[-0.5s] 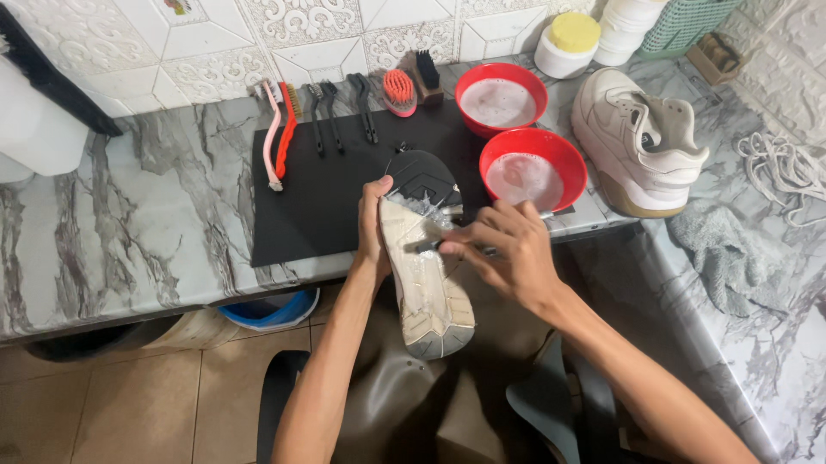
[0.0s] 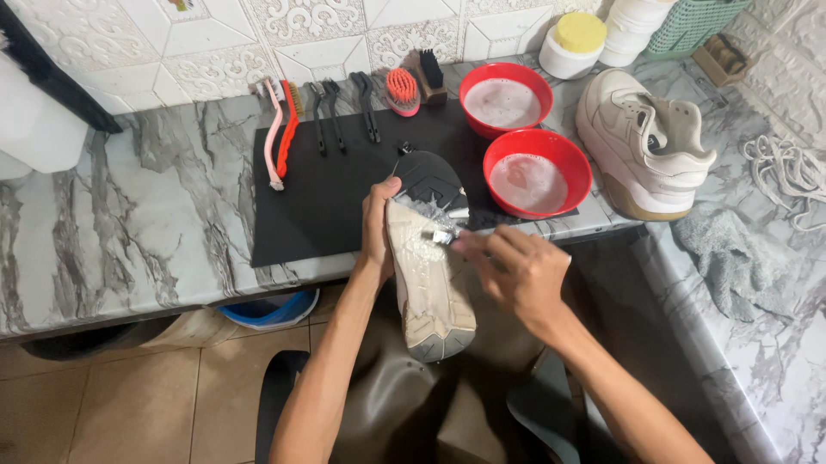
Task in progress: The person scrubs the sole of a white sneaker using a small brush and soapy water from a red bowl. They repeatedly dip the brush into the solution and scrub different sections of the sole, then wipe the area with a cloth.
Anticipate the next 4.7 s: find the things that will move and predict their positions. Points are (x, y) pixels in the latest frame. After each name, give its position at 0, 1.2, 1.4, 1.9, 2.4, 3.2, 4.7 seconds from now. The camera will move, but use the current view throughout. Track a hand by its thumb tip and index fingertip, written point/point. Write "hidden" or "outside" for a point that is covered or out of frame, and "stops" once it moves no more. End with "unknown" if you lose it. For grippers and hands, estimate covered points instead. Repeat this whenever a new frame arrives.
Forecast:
small dark scrubbing brush: (447, 237) (433, 228) (453, 213) (455, 232) (439, 249) (418, 256) (512, 93)
right hand: (468, 256)/(470, 256) (446, 246)/(451, 253) (458, 227)/(457, 229) (472, 247)/(471, 251) (464, 271)/(464, 265) (438, 270)/(434, 265) (534, 109)/(526, 106)

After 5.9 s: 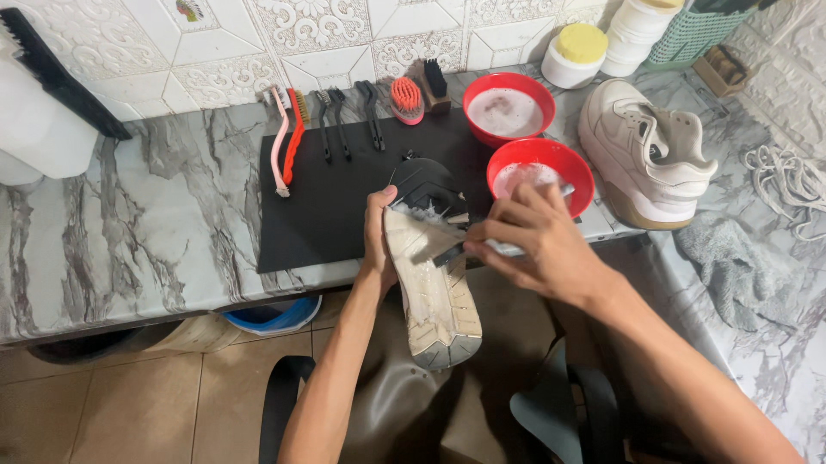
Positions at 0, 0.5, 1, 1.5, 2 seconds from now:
small dark scrubbing brush: (460, 250) (435, 289) (468, 248) stops
right hand: (471, 252)/(470, 249) (450, 293)/(458, 290) (481, 257)/(489, 254) (488, 252)/(500, 250) (452, 316)/(475, 308)

